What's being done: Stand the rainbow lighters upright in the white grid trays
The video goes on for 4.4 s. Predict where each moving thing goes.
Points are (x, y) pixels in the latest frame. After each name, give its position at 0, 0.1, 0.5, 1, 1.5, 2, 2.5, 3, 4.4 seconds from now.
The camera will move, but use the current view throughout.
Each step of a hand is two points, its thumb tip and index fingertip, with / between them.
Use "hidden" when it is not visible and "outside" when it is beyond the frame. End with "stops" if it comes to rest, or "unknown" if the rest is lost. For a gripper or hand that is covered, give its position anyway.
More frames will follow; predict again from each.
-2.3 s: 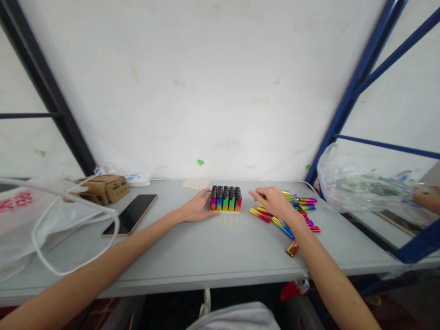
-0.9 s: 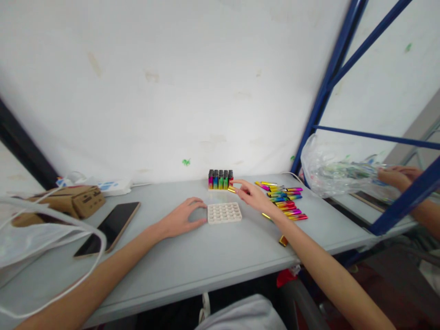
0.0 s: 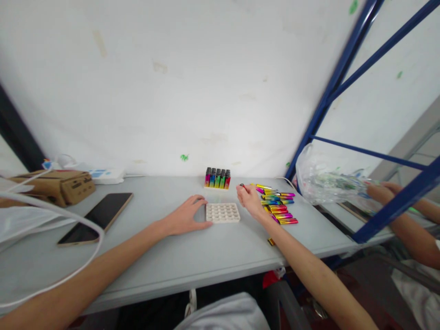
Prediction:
white grid tray: (223, 213) (222, 212) (221, 213) (220, 214) (220, 214) (220, 215) (221, 213) (222, 213) (215, 207)
red and gold rainbow lighter: (241, 189) (241, 189) (224, 202) (208, 204) (213, 200) (207, 202) (203, 199) stops
red and gold rainbow lighter: hidden hidden hidden hidden hidden hidden hidden (254, 209) (232, 195)

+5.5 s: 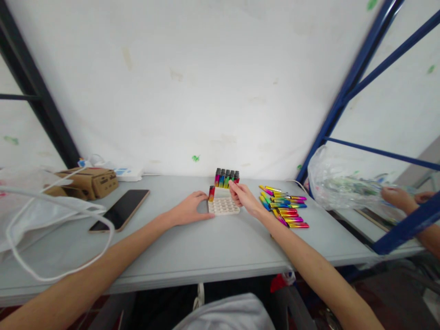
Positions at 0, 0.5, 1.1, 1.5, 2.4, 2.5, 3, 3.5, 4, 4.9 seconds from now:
red and gold rainbow lighter: (234, 188) (239, 188) (222, 199) (217, 200) stops
blue and gold rainbow lighter: hidden hidden hidden hidden (258, 203) (251, 196) (244, 191) (241, 186) (240, 191) (234, 192)
right hand: (228, 182)/(234, 194) (230, 185)/(236, 196) (218, 196)/(225, 203) (214, 203)/(219, 202) (250, 198)/(249, 196) (246, 191)/(247, 192) (245, 196)/(240, 192) (234, 185)/(235, 189) (232, 190)/(240, 199) (227, 190)/(231, 197)

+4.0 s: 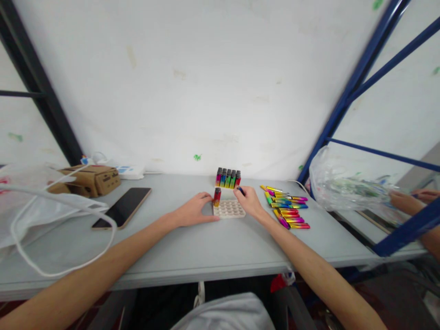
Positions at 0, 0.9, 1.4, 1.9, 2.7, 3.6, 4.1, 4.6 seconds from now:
blue and gold rainbow lighter: (241, 191) (236, 191) (225, 201) (220, 201) stops
gold rainbow lighter: hidden hidden hidden hidden hidden (249, 192) (248, 189) (240, 187)
magenta and gold rainbow lighter: hidden hidden hidden hidden hidden hidden (247, 195) (245, 204)
right hand: (233, 189)/(241, 199) (229, 190)/(232, 196) (220, 200)/(225, 204) (216, 202)/(219, 201) (214, 205)/(220, 206) (251, 195)/(250, 190) (247, 190)/(245, 190) (241, 184)/(242, 184)

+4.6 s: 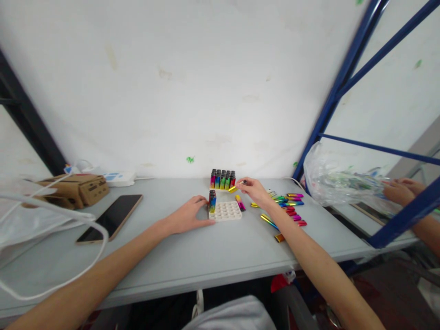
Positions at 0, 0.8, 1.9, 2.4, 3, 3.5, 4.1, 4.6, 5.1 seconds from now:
gold rainbow lighter: (234, 188) (235, 194) (229, 193) (219, 206) (211, 209) stops
magenta and gold rainbow lighter: (240, 204) (240, 204) (240, 204) (240, 204) (240, 204) (241, 206) (235, 199) (236, 191) (238, 191)
right hand: (235, 185)/(236, 184) (229, 184)/(230, 188) (222, 193)/(227, 199) (215, 207)/(220, 212) (227, 194)/(231, 200) (234, 196)/(236, 195) (239, 203)/(238, 200) (236, 186)/(234, 180) (232, 187)/(231, 186)

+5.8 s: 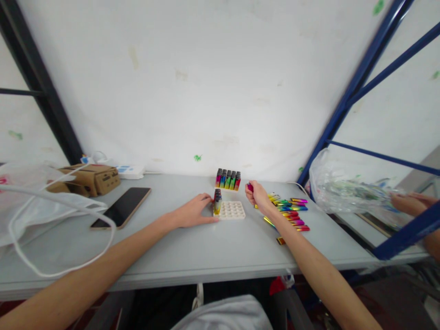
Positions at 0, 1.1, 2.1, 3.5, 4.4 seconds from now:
magenta and gold rainbow lighter: (250, 188) (218, 210) (214, 209) stops
yellow-gold rainbow lighter: hidden hidden (270, 198) (240, 191) (230, 195)
right hand: (247, 180)/(252, 192) (221, 208)/(223, 210) (265, 193)/(270, 188) (233, 189)/(242, 200) (229, 191)/(233, 200)

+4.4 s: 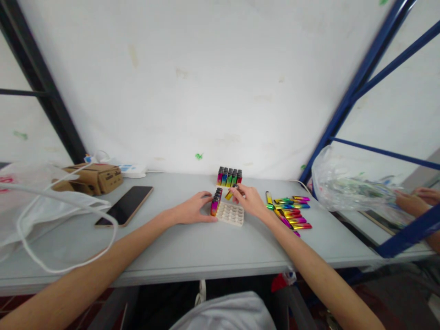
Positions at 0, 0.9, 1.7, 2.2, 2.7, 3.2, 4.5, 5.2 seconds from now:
pink and gold rainbow lighter: hidden hidden (275, 220) (258, 187) (244, 187) (244, 187) (225, 198) (224, 199)
right hand: (231, 189)/(234, 198) (249, 191)/(247, 192) (267, 219)/(270, 209) (251, 184)/(251, 186) (240, 179)/(238, 187) (234, 182)/(241, 194) (221, 202)/(224, 203) (280, 187)/(287, 187)

